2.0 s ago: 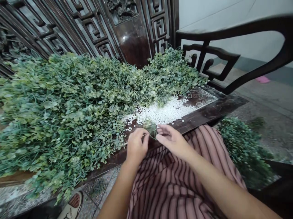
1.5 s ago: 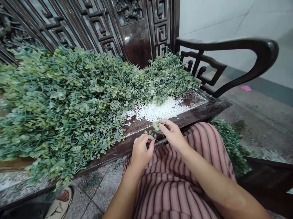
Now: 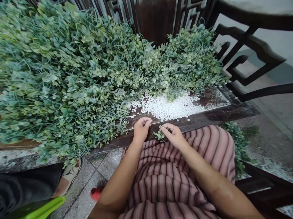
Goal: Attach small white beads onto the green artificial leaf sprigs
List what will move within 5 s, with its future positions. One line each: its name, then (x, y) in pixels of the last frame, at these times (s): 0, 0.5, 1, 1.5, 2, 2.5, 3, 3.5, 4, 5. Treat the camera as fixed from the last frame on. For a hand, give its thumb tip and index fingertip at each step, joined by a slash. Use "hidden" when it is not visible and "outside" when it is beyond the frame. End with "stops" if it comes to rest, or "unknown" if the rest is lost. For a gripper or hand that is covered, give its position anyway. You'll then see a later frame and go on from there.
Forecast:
green artificial leaf sprig: (160, 134) (156, 138) (155, 139) (156, 140) (158, 139) (158, 139) (159, 139) (158, 139) (158, 139) (163, 135)
left hand: (151, 121)/(151, 120) (156, 133)/(155, 130) (156, 135)/(154, 131) (156, 135)/(156, 131) (156, 134)/(157, 131) (159, 135)/(157, 133) (160, 133)/(158, 132) (159, 133)/(157, 131) (160, 133)/(158, 132) (159, 136)/(158, 131)
right hand: (160, 128)/(162, 132) (157, 135)/(159, 139) (156, 136)/(158, 140) (157, 137)/(160, 141) (158, 136)/(161, 140) (160, 137)/(162, 140) (159, 134)/(161, 138) (158, 133)/(158, 136) (159, 133)/(159, 138) (162, 138)/(159, 129)

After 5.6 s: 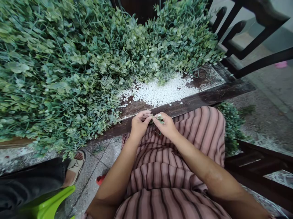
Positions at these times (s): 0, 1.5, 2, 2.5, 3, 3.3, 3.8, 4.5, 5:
left hand: (152, 117)/(151, 113) (154, 114)/(152, 113) (155, 115)/(153, 115) (156, 115)/(154, 116) (156, 115)/(154, 115) (156, 114)/(155, 114) stops

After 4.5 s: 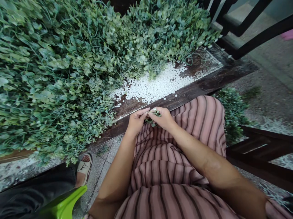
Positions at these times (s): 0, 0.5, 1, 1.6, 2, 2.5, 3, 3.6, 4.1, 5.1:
left hand: (149, 114)/(151, 109) (149, 114)/(149, 110) (149, 113)/(148, 111) (149, 113)/(149, 110) (149, 113)/(149, 110) (149, 113)/(149, 110) (149, 113)/(150, 111) (150, 113)/(150, 111) (145, 118)/(144, 114) (137, 104)/(138, 101)
right hand: (149, 113)/(150, 117) (149, 114)/(150, 118) (149, 114)/(151, 116) (149, 114)/(152, 117) (150, 113)/(155, 117) (150, 114)/(155, 117) (150, 114)/(156, 117) (148, 113)/(151, 115) (150, 109)/(153, 110) (152, 109)/(152, 112)

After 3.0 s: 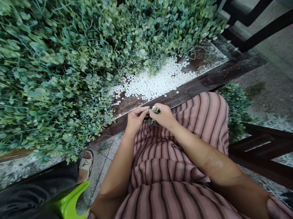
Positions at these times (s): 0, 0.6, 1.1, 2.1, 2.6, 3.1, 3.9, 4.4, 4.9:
left hand: (150, 111)/(150, 108) (151, 111)/(150, 109) (145, 116)/(144, 111) (137, 101)/(138, 98) (140, 99)/(141, 97) (142, 101)/(141, 100) (150, 108)/(148, 108) stops
right hand: (150, 112)/(156, 115) (148, 111)/(151, 113) (150, 107)/(153, 108) (153, 107)/(152, 109) (151, 108)/(152, 110) (152, 108)/(152, 110) (152, 111)/(155, 114) (152, 111)/(154, 115) (151, 110)/(152, 113)

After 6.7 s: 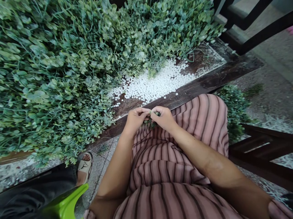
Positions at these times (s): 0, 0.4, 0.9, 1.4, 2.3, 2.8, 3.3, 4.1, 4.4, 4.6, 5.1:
green artificial leaf sprig: (151, 121) (151, 122) (152, 122) (151, 122) (268, 54) stops
green artificial leaf sprig: hidden hidden hidden hidden (151, 64) (152, 66) (157, 73) (133, 88) (121, 92) (131, 97) (144, 108)
green artificial leaf sprig: hidden hidden hidden hidden hidden hidden (168, 56) (158, 75) (195, 6) hidden hidden
left hand: (152, 112)/(151, 112) (152, 112)/(150, 111) (153, 112)/(152, 112) (153, 112)/(152, 112) (148, 110)/(149, 108) (147, 111)/(151, 109) (146, 109)/(147, 107) (128, 90)/(127, 88) (119, 99)/(123, 100) (129, 104)/(132, 104) (142, 111)/(145, 111)
right hand: (152, 114)/(152, 118) (152, 114)/(154, 117) (152, 114)/(152, 117) (152, 114)/(154, 117) (269, 16)/(268, 17) (161, 66)/(158, 65) (164, 52)/(168, 52) (159, 81)/(156, 81) (184, 25)/outside (142, 93)/(143, 90) (146, 103)/(148, 105)

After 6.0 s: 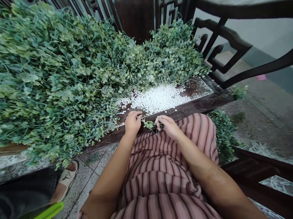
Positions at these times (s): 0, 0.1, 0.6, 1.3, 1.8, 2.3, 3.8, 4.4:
green artificial leaf sprig: (152, 126) (151, 127) (150, 128) (151, 132) (151, 133) (151, 134) (154, 132) (154, 132)
left hand: (141, 116)/(143, 114) (142, 112)/(144, 110) (141, 110)/(143, 109) (152, 123)/(152, 121) (151, 123)/(152, 121) (151, 124)/(152, 122) (154, 122)/(153, 122) (154, 123)/(154, 123)
right hand: (157, 119)/(157, 123) (155, 120)/(156, 124) (154, 121)/(154, 126) (154, 124)/(152, 129) stops

